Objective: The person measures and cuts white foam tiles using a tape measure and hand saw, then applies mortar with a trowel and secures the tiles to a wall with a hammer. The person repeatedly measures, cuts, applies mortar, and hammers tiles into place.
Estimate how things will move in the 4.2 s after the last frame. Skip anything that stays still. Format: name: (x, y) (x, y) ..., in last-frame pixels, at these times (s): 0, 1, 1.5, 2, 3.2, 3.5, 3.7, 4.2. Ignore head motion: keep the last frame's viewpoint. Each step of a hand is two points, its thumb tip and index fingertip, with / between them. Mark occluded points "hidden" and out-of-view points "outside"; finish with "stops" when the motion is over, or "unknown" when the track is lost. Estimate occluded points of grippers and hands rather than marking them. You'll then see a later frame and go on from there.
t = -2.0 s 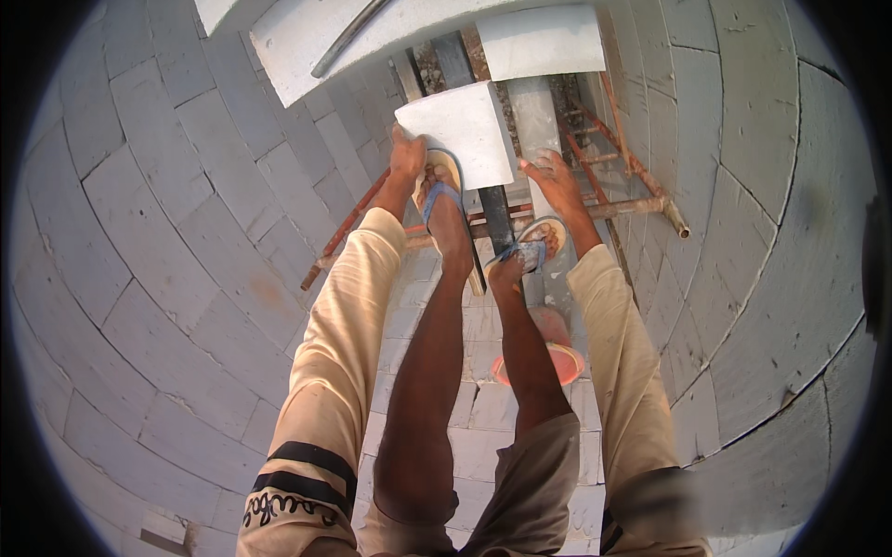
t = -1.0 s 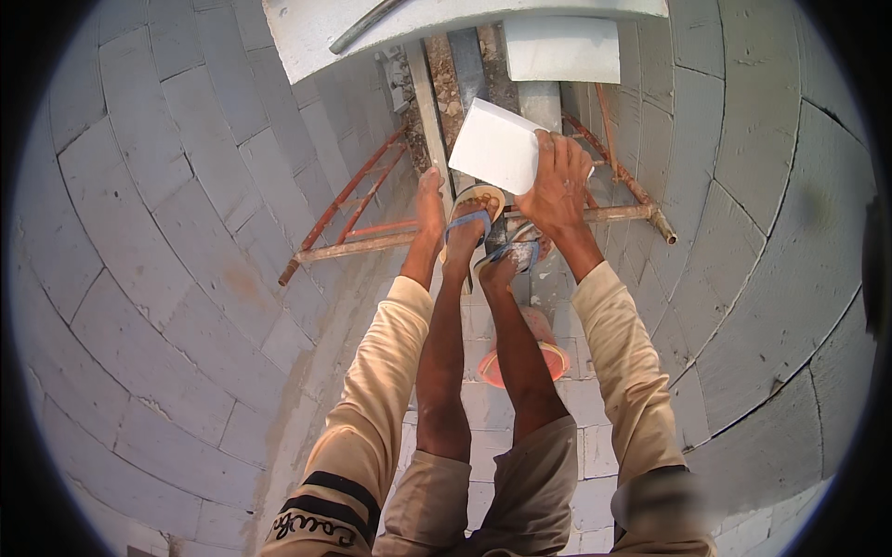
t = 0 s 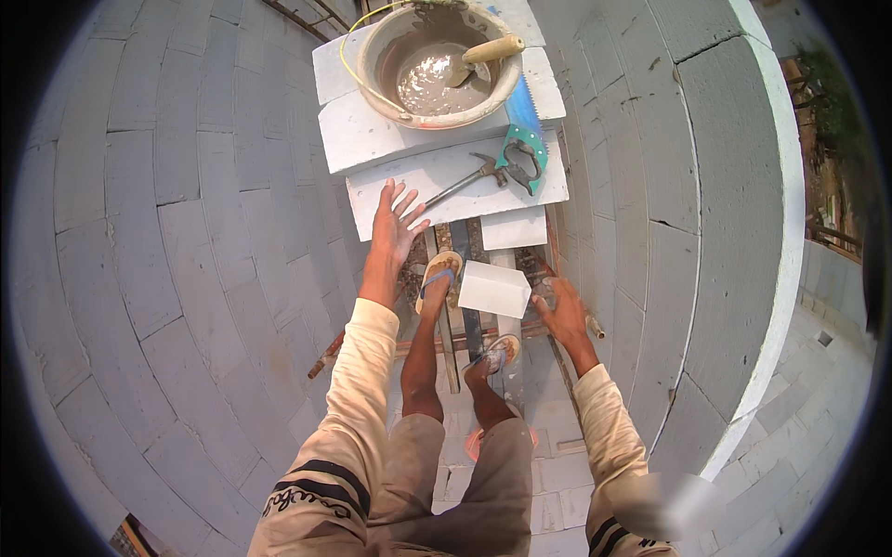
mortar bucket with yellow handle: (439, 63) (459, 167) (538, 437) (579, 493) (577, 484) (574, 483) (570, 479) (567, 473)
wooden-handled trowel: (467, 61) (467, 61) (477, 393) (510, 449) (519, 442) (569, 471) (596, 473) (601, 454)
left hand: (390, 184)/(403, 188) (373, 217)/(377, 195) (460, 423)/(469, 414) (538, 479)/(544, 475) (563, 478)/(571, 472) (562, 478)/(569, 469) (556, 475)/(562, 467) (551, 468)/(559, 460)
right hand: (536, 300)/(547, 283) (520, 344)/(542, 322) (509, 451)/(518, 443) (512, 521)/(527, 515) (533, 538)/(535, 532) (574, 531)/(570, 526) (601, 527)/(601, 514) (605, 512)/(609, 497)

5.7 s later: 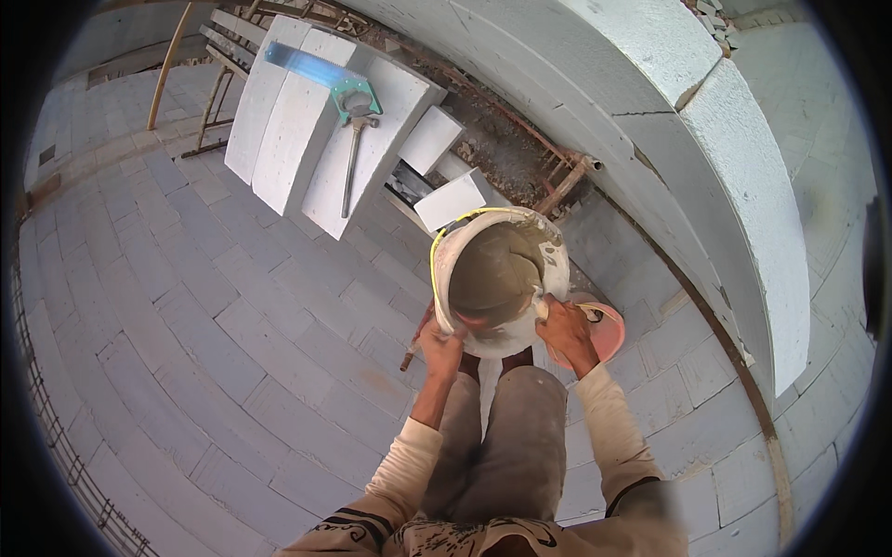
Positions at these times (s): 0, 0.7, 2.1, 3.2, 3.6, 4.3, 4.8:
mortar bucket with yellow handle: (500, 280) (421, 291) (512, 289) (578, 322) (555, 306) (301, 212) (259, 157)
wooden-handled trowel: (535, 292) (488, 219) (555, 311) (717, 349) (588, 374) (253, 139) (253, 139)
left hand: (462, 331)/(461, 314) (425, 342)/(419, 334) (461, 333)/(459, 317) (529, 333)/(530, 323) (498, 335)/(500, 324) (305, 270)/(295, 260) (265, 188)/(265, 189)
right hand: (544, 323)/(550, 305) (523, 247)/(515, 226) (554, 335)/(562, 314) (690, 346)/(699, 349) (564, 413)/(589, 393) (567, 378)/(572, 362) (549, 359)/(552, 349)

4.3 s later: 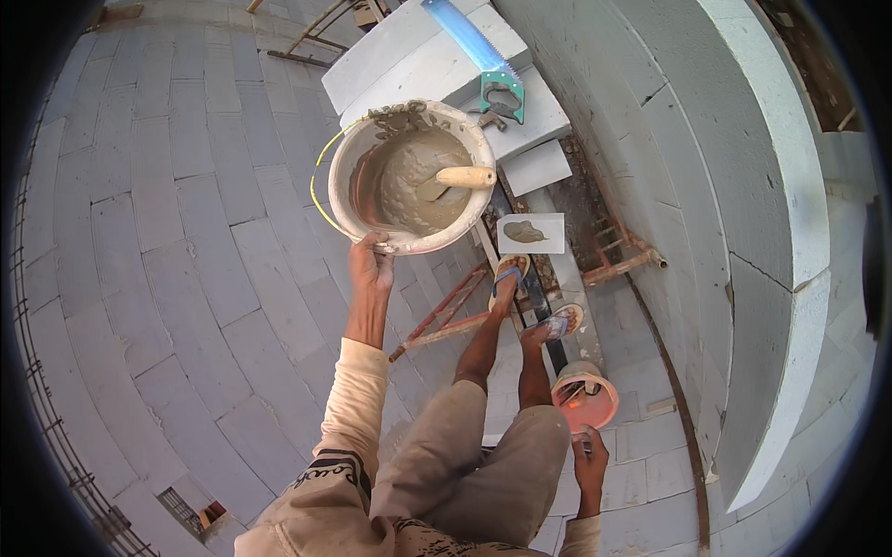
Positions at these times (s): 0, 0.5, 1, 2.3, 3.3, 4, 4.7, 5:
small white cut block: (531, 233) (531, 233) (531, 233) (598, 443) (535, 544) outside hidden outside
mortar bucket with yellow handle: (413, 177) (374, 94) (380, 98) stops
left hand: (381, 235)/(374, 219) (365, 127)/(361, 129) (461, 223)/(459, 237) (488, 413)/(513, 323) outside/(625, 522) outside unknown
right hand: (577, 439)/(585, 427) (563, 416)/(567, 408) (551, 375)/(554, 371) (607, 470)/(643, 395) (605, 530)/(582, 500) (642, 528)/(629, 507) outside outside

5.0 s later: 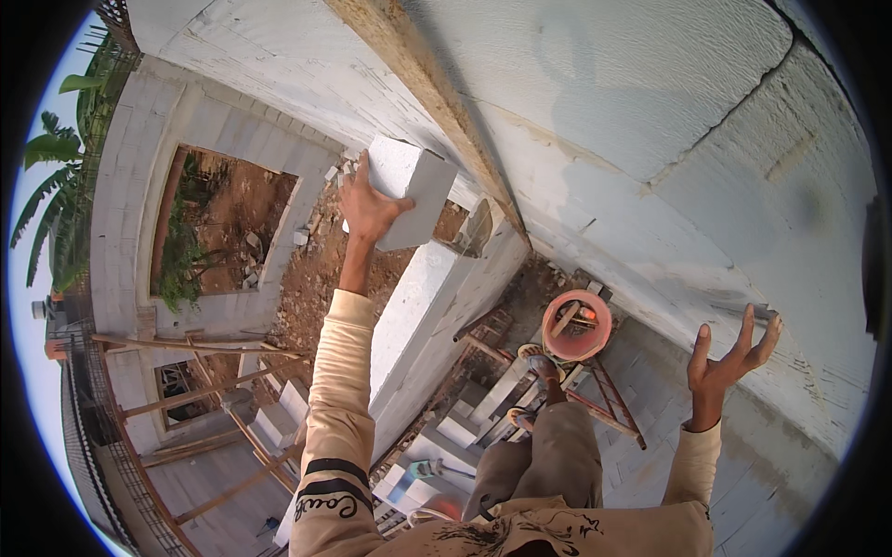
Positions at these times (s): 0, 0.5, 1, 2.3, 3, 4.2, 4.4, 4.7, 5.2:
small white cut block: (408, 192) (412, 182) (430, 185) (437, 191) (436, 189) (416, 440) (454, 436) (474, 424) (479, 429)
left hand: (406, 206)/(360, 155) (418, 197)/(376, 146) (442, 209)/(411, 159) (446, 208)/(413, 167) (448, 206)/(416, 164) (449, 447)/(402, 441) (479, 435)/(443, 439) (494, 418)/(467, 426) (493, 414)/(471, 421)
right hand: (711, 325)/(752, 305) (712, 328)/(753, 305) (711, 329)/(757, 306) (704, 327)/(755, 301) (704, 327)/(759, 302) (557, 382)/(569, 344) (537, 415)/(529, 388) (543, 407)/(531, 387) (474, 446)/(462, 443)

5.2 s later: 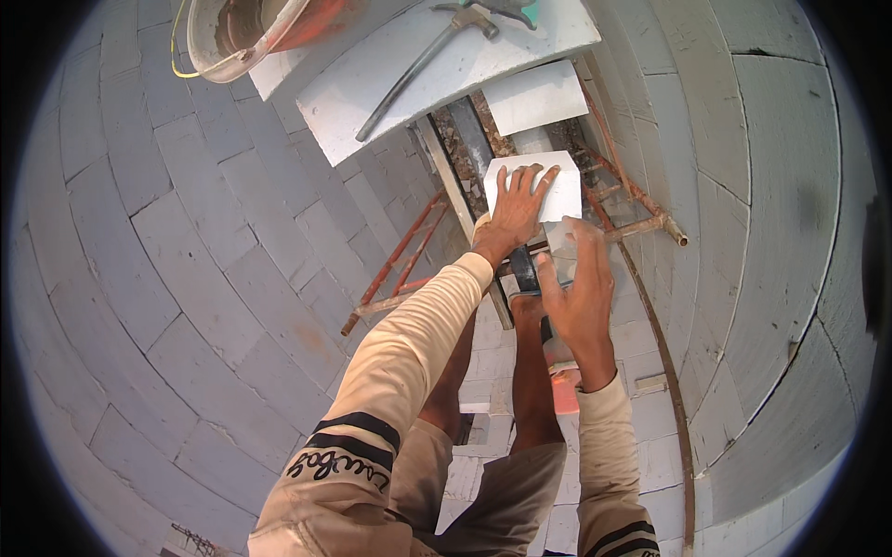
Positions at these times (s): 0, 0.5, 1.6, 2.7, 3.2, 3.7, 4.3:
hand saw with teal handle: (505, 8) hidden (613, 307) (602, 307) (598, 316) (612, 257) (619, 242)
left hand: (539, 216)/(554, 167) (539, 220)/(561, 171) (540, 222)/(574, 186) (583, 202)/(562, 181) stops
right hand: (547, 261)/(568, 224) (494, 21)/(505, 1) (575, 435)/(587, 428) (576, 410)/(595, 386) (579, 417)/(584, 393) (594, 354)/(596, 331) (588, 347)/(599, 323)

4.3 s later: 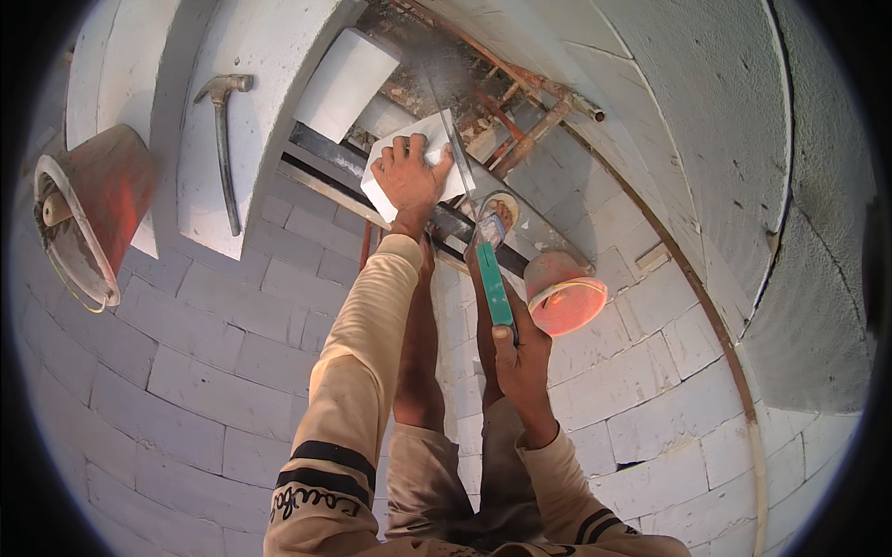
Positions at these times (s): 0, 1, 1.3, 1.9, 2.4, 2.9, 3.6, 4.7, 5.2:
hand saw with teal handle: (471, 206) (454, 149) (488, 262) (470, 207) (474, 216) (474, 217) (458, 163) (470, 193) (466, 181)
right hand: (494, 329)/(508, 287) (472, 262)/(484, 242) (517, 379)/(521, 337) (489, 316)/(498, 284) (489, 322)/(500, 288) (491, 329)/(508, 290) (472, 277)/(489, 246) (483, 305)/(499, 272) (480, 290)/(497, 259)

